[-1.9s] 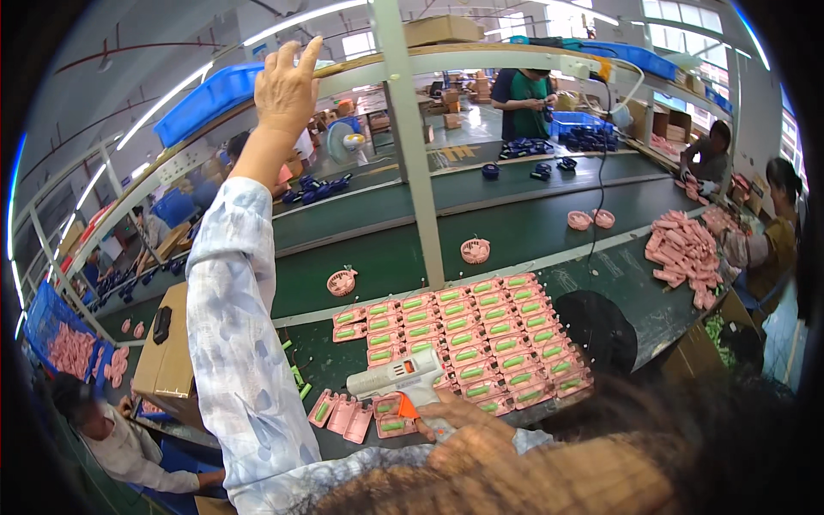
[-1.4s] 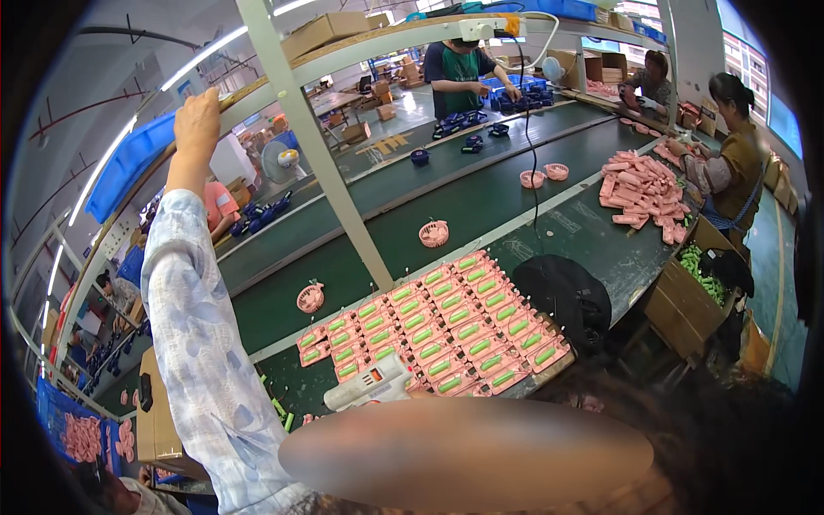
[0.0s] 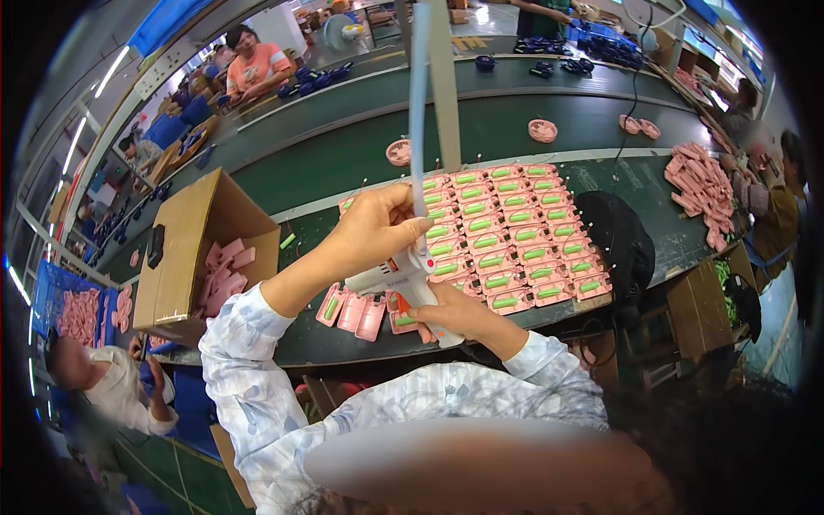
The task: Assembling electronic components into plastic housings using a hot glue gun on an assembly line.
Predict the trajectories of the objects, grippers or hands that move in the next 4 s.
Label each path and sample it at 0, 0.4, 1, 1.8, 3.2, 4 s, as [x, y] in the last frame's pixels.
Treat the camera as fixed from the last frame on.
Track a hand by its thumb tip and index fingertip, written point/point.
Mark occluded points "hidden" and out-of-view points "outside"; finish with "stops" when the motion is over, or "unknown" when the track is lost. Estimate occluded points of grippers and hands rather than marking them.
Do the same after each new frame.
white hot glue gun: [403, 273] [406, 295] [407, 298] [395, 278] [412, 282] [379, 282]
long translucent glue stick: [418, 116] [506, 189] [489, 204] [499, 220] [512, 224] [468, 217]
dark blue plastic housing: hidden [97, 306] [97, 306] [140, 279] [152, 275] [152, 275]
left hand: [428, 220]/[426, 216] [420, 258]/[410, 249] [409, 269]/[403, 262] [166, 283]/[140, 274] [309, 322]/[308, 319] [314, 320]/[314, 318]
right hand: [410, 314]/[404, 311] [405, 324]/[405, 320] [405, 325]/[400, 319] [411, 317]/[403, 310] [424, 321]/[421, 315] [392, 316]/[390, 317]

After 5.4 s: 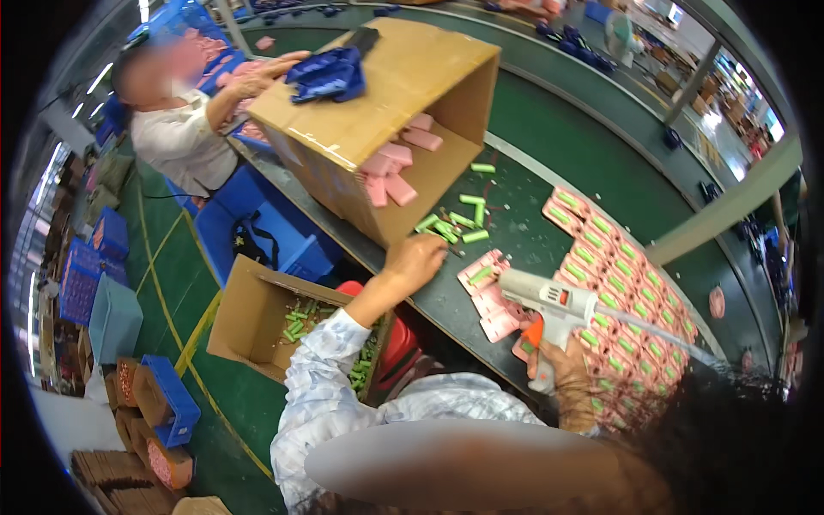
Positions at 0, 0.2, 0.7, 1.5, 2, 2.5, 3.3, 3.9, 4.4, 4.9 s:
white hot glue gun: [556, 303] [554, 302] [556, 304] [562, 308] [568, 313] [568, 310] [579, 319] [581, 317] [571, 315] [577, 321]
long translucent glue stick: [657, 332] [662, 336] [650, 333] [665, 346] [664, 356] [655, 343] [663, 359] [664, 365] [664, 361] [670, 372]
left hand: [442, 255]/[441, 249] [429, 243]/[429, 239] [455, 251]/[454, 249] [445, 210]/[449, 207] [456, 215]/[461, 212] [448, 216]/[452, 205] [436, 234]/[443, 214] [439, 200]/[440, 196] [449, 197]/[449, 195] [452, 188]/[456, 193]
right hand: [541, 343]/[532, 327] [541, 343]/[532, 327] [533, 332]/[522, 320] [547, 348]/[538, 327] [547, 354]/[541, 346] [555, 336]/[541, 327] [563, 352]/[556, 335] [561, 355]/[549, 343] [552, 354]/[543, 348] [559, 361]/[548, 345]

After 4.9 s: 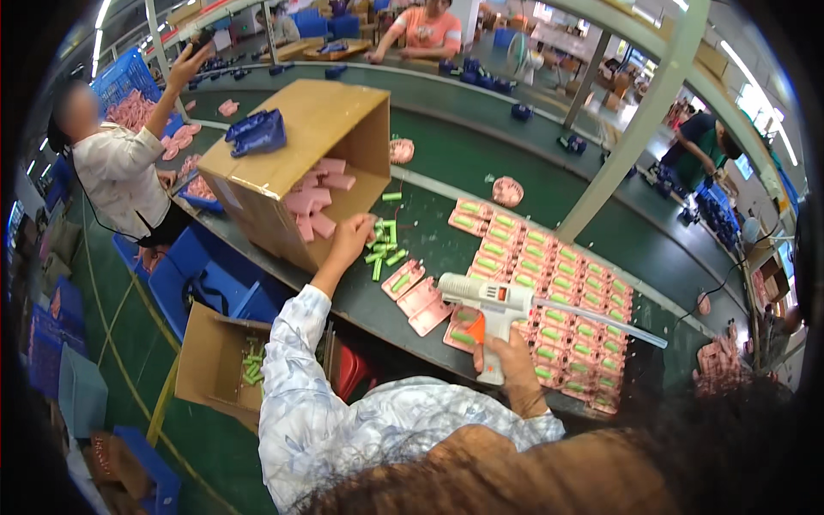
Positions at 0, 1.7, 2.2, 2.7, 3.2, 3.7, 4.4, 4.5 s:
white hot glue gun: [494, 300] hidden hidden [489, 288] [490, 283] [490, 280] [482, 287] [484, 288]
long translucent glue stick: [600, 319] hidden hidden [588, 306] [578, 295] [591, 305] [578, 311] [580, 314]
left hand: [373, 218]/[377, 223] [365, 257]/[361, 260] [362, 258]/[358, 259] [353, 257]/[351, 258] [360, 258]/[356, 258] [361, 258]/[359, 258] [341, 243]/[336, 243] [341, 241]/[336, 242]

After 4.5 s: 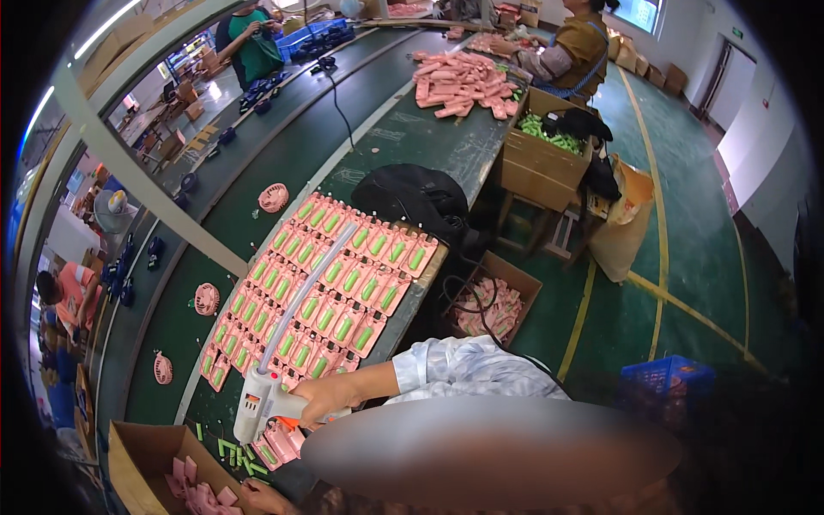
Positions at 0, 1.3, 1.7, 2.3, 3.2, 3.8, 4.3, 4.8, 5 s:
white hot glue gun: [260, 402] [281, 386] [287, 376] [272, 380] [300, 407] [301, 401] [304, 401] [298, 396] [298, 395]
long translucent glue stick: [303, 291] [334, 286] [343, 277] [304, 285] [299, 313] [309, 307] [314, 304] stops
green battery with wire leads: hidden hidden hidden [274, 471] [271, 473] [266, 473] [271, 462] [276, 450] [276, 450]
left hand: [245, 476]/[247, 479] [241, 484]/[241, 486] [250, 481]/[250, 482] [261, 472]/[262, 474] [258, 473]/[262, 477] [258, 472]/[257, 473] [281, 435]/[280, 434] [264, 465]/[259, 464] [271, 468]/[269, 471]
right hand: [306, 426]/[302, 428] [325, 416]/[323, 418] [320, 407]/[322, 410] [310, 402]/[299, 403] [328, 421]/[328, 422] [330, 416]/[333, 415] [334, 417]/[331, 418] [330, 414]/[336, 415] [332, 413]/[340, 414]

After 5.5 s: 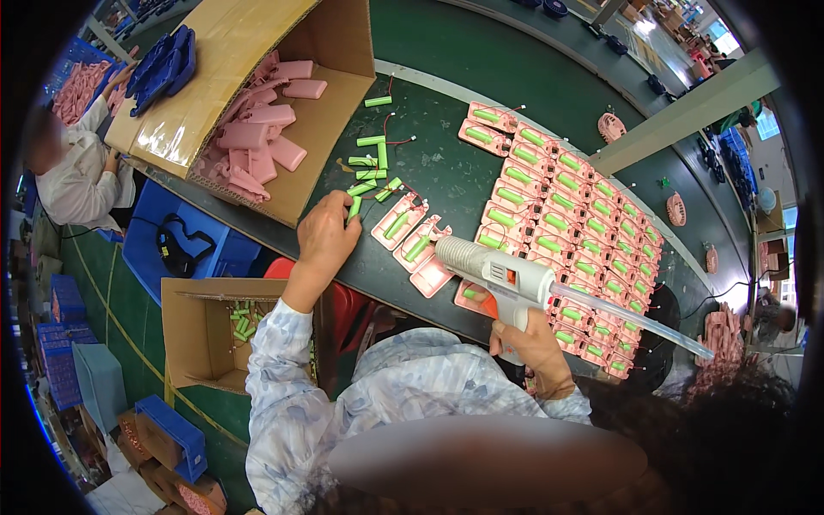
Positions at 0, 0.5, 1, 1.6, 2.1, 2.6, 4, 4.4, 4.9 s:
white hot glue gun: [506, 276] [499, 279] [513, 303] [509, 306] [524, 351] [508, 303] [511, 309] stops
long translucent glue stick: [635, 318] [629, 321] [639, 338] [639, 343] [650, 369] [632, 339] [629, 349] stops
green battery with wire leads: [354, 207] [357, 203] [365, 250] hidden hidden hidden hidden [432, 272] [432, 272]
left hand: [356, 217]/[347, 205] [360, 207]/[358, 192] [370, 236]/[371, 227] [447, 246]/[455, 235] [579, 341]/[586, 330] [344, 241]/[344, 223] [444, 260]/[437, 261] [419, 248]/[426, 238] [405, 277]/[402, 265]
right hand: [494, 324]/[491, 333] [489, 330]/[479, 317] [505, 349]/[498, 336] [504, 355]/[496, 318] [501, 353]/[497, 345] [503, 350]/[491, 338] [503, 356]/[491, 341] [504, 347]/[494, 342] [503, 349]/[497, 346]

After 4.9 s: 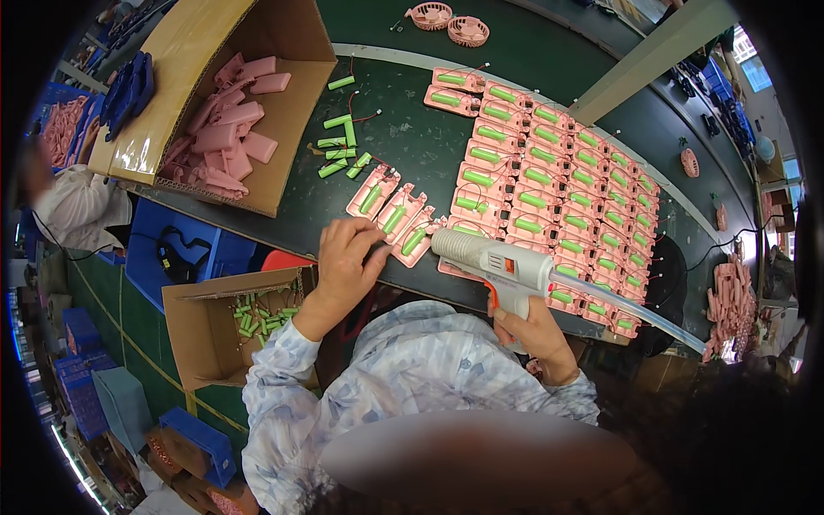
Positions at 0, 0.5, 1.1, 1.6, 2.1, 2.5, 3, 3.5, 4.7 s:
white hot glue gun: [503, 265] [495, 265] [517, 260] [526, 260] [529, 261] [531, 260] [535, 265] [532, 263] [401, 100]
long translucent glue stick: [631, 306] [622, 302] [631, 301] [634, 306] [636, 308] [637, 308] [637, 315] [635, 313] [551, 110]
pink plastic housing: [373, 193] [373, 193] [373, 193] [373, 193] [373, 193] [373, 193] [380, 189] [374, 204] [377, 211]
pink plastic housing: [399, 214] [399, 214] [399, 214] [399, 214] [399, 214] [398, 218] [401, 222] [389, 232] [388, 238]
pink plastic housing: [417, 239] [417, 239] [417, 239] [417, 239] [417, 239] [419, 236] [408, 247] [400, 257] [402, 264]
green battery with wire leads: [394, 220] [394, 220] [394, 220] [394, 220] [394, 220] [394, 224] [395, 226] [383, 236] [383, 243]
green battery with wire leads: [413, 242] [413, 242] [413, 242] [413, 242] [413, 242] [413, 241] [399, 249] [391, 258] [395, 267]
left hand: [386, 250]/[381, 238] [404, 269]/[387, 240] [403, 265]/[380, 230] [403, 273]/[378, 236] [396, 261]/[380, 240] [389, 246]/[381, 240] [378, 243]/[376, 240] [370, 254]/[365, 250] [373, 261]/[368, 258]
right hand: [495, 313]/[489, 311] [488, 312]/[476, 294] [509, 309]/[495, 286] [517, 311]/[503, 286] [514, 312]/[506, 280] [519, 314]/[506, 286] [522, 318]/[510, 288] [519, 316]/[509, 285] [394, 133]/[387, 124]

